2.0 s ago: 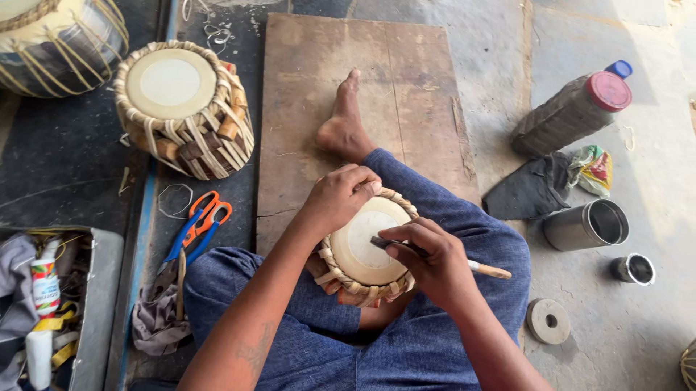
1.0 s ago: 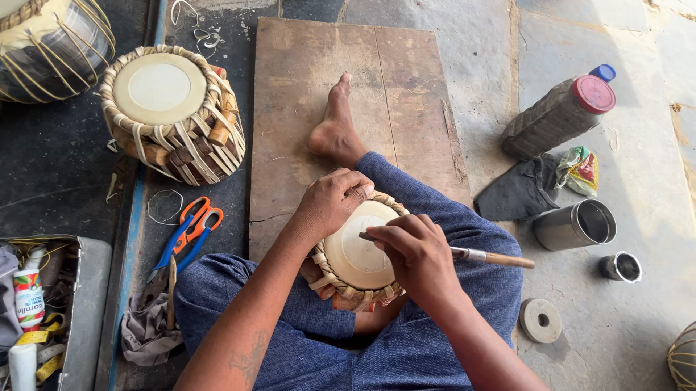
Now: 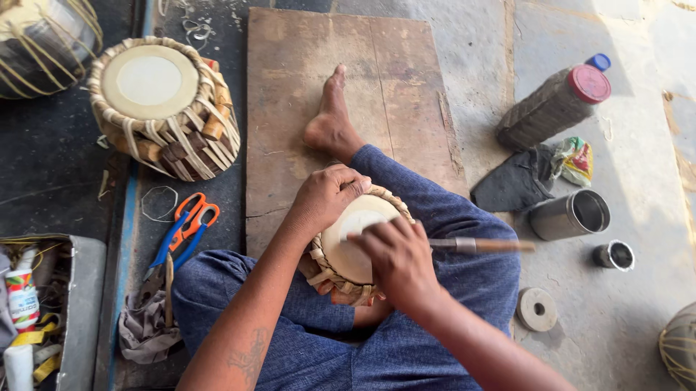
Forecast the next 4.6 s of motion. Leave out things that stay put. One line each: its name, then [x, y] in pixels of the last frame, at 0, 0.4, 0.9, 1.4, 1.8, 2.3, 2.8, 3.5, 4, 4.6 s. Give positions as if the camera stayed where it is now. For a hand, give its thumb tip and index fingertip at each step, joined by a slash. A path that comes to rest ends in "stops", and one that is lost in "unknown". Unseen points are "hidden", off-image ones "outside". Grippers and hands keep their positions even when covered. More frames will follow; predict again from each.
metal scraper with wooden handle: [440, 243] [436, 244] [439, 234] [441, 224] [435, 214] [438, 236] [437, 218] [445, 238] [440, 229] [454, 237]
left hand: [368, 183]/[363, 181] [365, 181]/[362, 179] [351, 180]/[350, 169] [362, 185]/[366, 178] [362, 183]/[367, 177] [363, 182]/[366, 176] [362, 186]/[366, 180] [363, 186]/[367, 181] [356, 184]/[359, 180] [342, 172]/[342, 165]
right hand: [375, 241]/[350, 228] [368, 253]/[352, 241] [368, 236]/[361, 227] [380, 239]/[354, 226] [378, 235]/[357, 225] [371, 246]/[353, 228] [377, 241]/[358, 230] [377, 245]/[360, 232] [373, 232]/[353, 222] [379, 228]/[372, 218]

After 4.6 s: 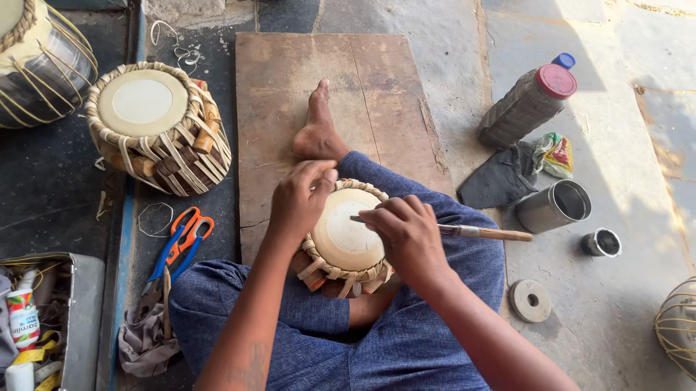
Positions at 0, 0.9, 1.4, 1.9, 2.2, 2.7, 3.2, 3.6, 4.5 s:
metal scraper with wooden handle: [442, 228] [427, 218] [444, 228] [442, 236] [442, 223] [439, 221] [441, 245] [439, 240] [434, 240]
left hand: [332, 175]/[332, 168] [350, 180]/[352, 177] [328, 181]/[325, 171] [349, 177]/[353, 176] [348, 176]/[352, 175] [347, 179]/[351, 179] [347, 175]/[351, 174] [347, 175]/[349, 174] [343, 176]/[344, 174]
right hand: [370, 225]/[362, 215] [358, 227]/[343, 217] [380, 220]/[380, 210] [378, 228]/[365, 219] [381, 221]/[369, 214] [381, 225]/[367, 218] [378, 232]/[369, 226] [377, 229]/[363, 223] [369, 229]/[357, 223]

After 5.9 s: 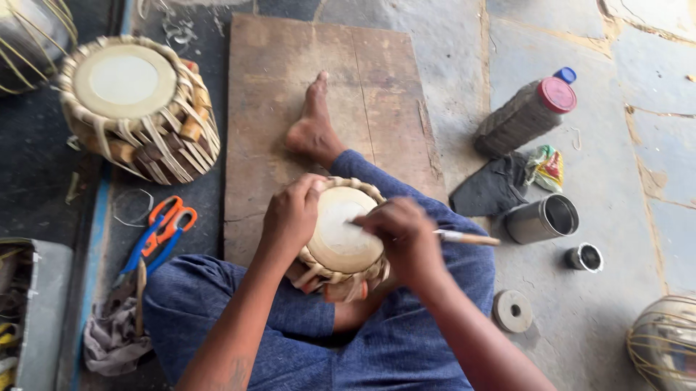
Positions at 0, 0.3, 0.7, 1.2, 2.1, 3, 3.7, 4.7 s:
metal scraper with wooden handle: [426, 231] [435, 235] [431, 242] [430, 212] [422, 243] [421, 234] stops
left hand: [322, 182]/[324, 177] [333, 179]/[338, 169] [329, 179]/[335, 172] [330, 180]/[335, 173] [332, 178]/[336, 172] [331, 176]/[333, 170] [336, 176]/[339, 169] [342, 178]/[348, 173]
right hand: [368, 232]/[364, 228] [369, 225]/[368, 221] [365, 230]/[363, 229] [366, 222]/[364, 220] [359, 241]/[348, 231] [356, 221]/[339, 215] [354, 226]/[335, 217] [362, 255]/[343, 246]

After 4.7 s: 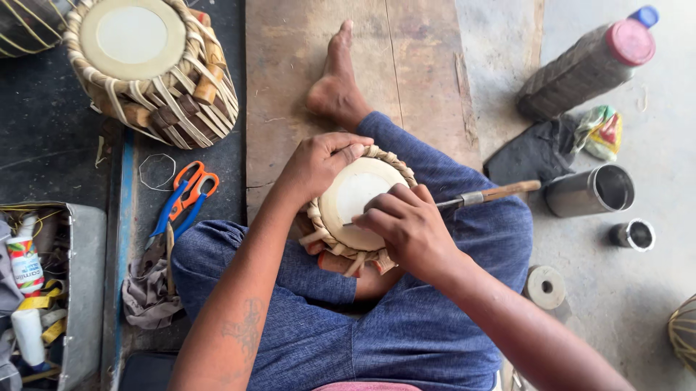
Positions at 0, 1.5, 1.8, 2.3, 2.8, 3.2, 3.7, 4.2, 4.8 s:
small tabla drum with laced straps: [359, 209] [347, 200] [346, 210] [341, 208] [352, 202] [346, 212] stops
metal scraper with wooden handle: [443, 204] [427, 206] [433, 208] [431, 198] [433, 218] [430, 207] [435, 196] [436, 212] [435, 218]
left hand: [358, 145]/[364, 139] [324, 146]/[331, 144] [323, 145]/[320, 131] [343, 148]/[350, 143] [333, 148]/[337, 144] [341, 148]/[348, 143] [341, 149]/[349, 143] [330, 148]/[336, 141] [344, 152]/[353, 150]
right hand: [378, 227]/[358, 217] [357, 215]/[344, 208] [359, 202]/[349, 190] [364, 198]/[335, 188] [365, 213]/[338, 200] [359, 195]/[342, 183] [362, 201]/[338, 192] [365, 214]/[346, 202] [366, 201]/[348, 184]

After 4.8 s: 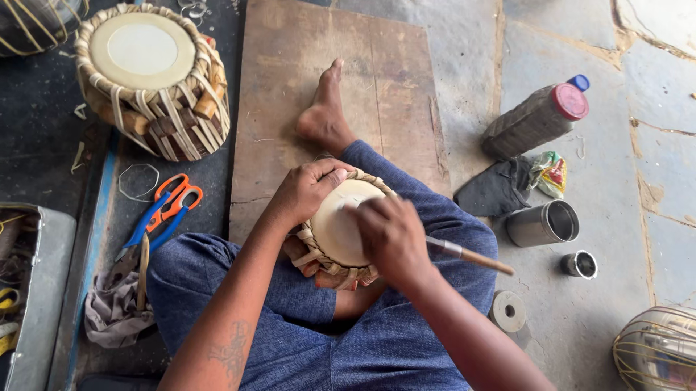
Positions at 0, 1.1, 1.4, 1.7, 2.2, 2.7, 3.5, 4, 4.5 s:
metal scraper with wooden handle: [428, 240] [432, 237] [424, 224] [423, 224] [419, 212] [436, 233] [424, 224] [422, 232] [440, 231]
left hand: [343, 174]/[350, 172] [339, 165]/[338, 153] [339, 164]/[346, 158] [342, 165]/[349, 159] [342, 167]/[349, 161] [322, 178]/[325, 166] [335, 167]/[342, 163] [329, 163]/[332, 159] [342, 160]/[350, 155]
right hand: [363, 221]/[349, 204] [368, 212]/[358, 203] [358, 205]/[347, 195] [354, 204]/[346, 195] [353, 209]/[342, 200] [376, 212]/[373, 201] [352, 208]/[343, 198] [361, 219]/[352, 209] [376, 214]/[374, 208]

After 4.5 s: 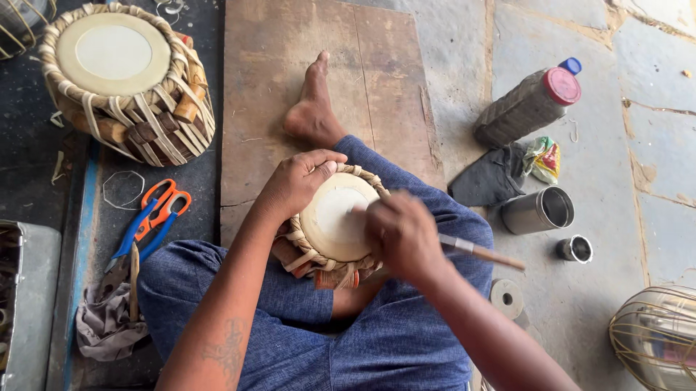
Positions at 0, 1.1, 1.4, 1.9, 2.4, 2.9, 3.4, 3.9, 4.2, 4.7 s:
metal scraper with wooden handle: [437, 238] [433, 236] [431, 236] [428, 250] [423, 218] [413, 236] [439, 229] [438, 229] [433, 229] [425, 256]
right hand: [370, 221]/[368, 216] [366, 230]/[350, 214] [367, 230]/[353, 215] [364, 233]/[349, 217] [357, 229]/[347, 214] [352, 236]/[334, 222] [376, 210]/[363, 201] [367, 226]/[372, 225] [361, 227]/[365, 225] [355, 226]/[343, 217]

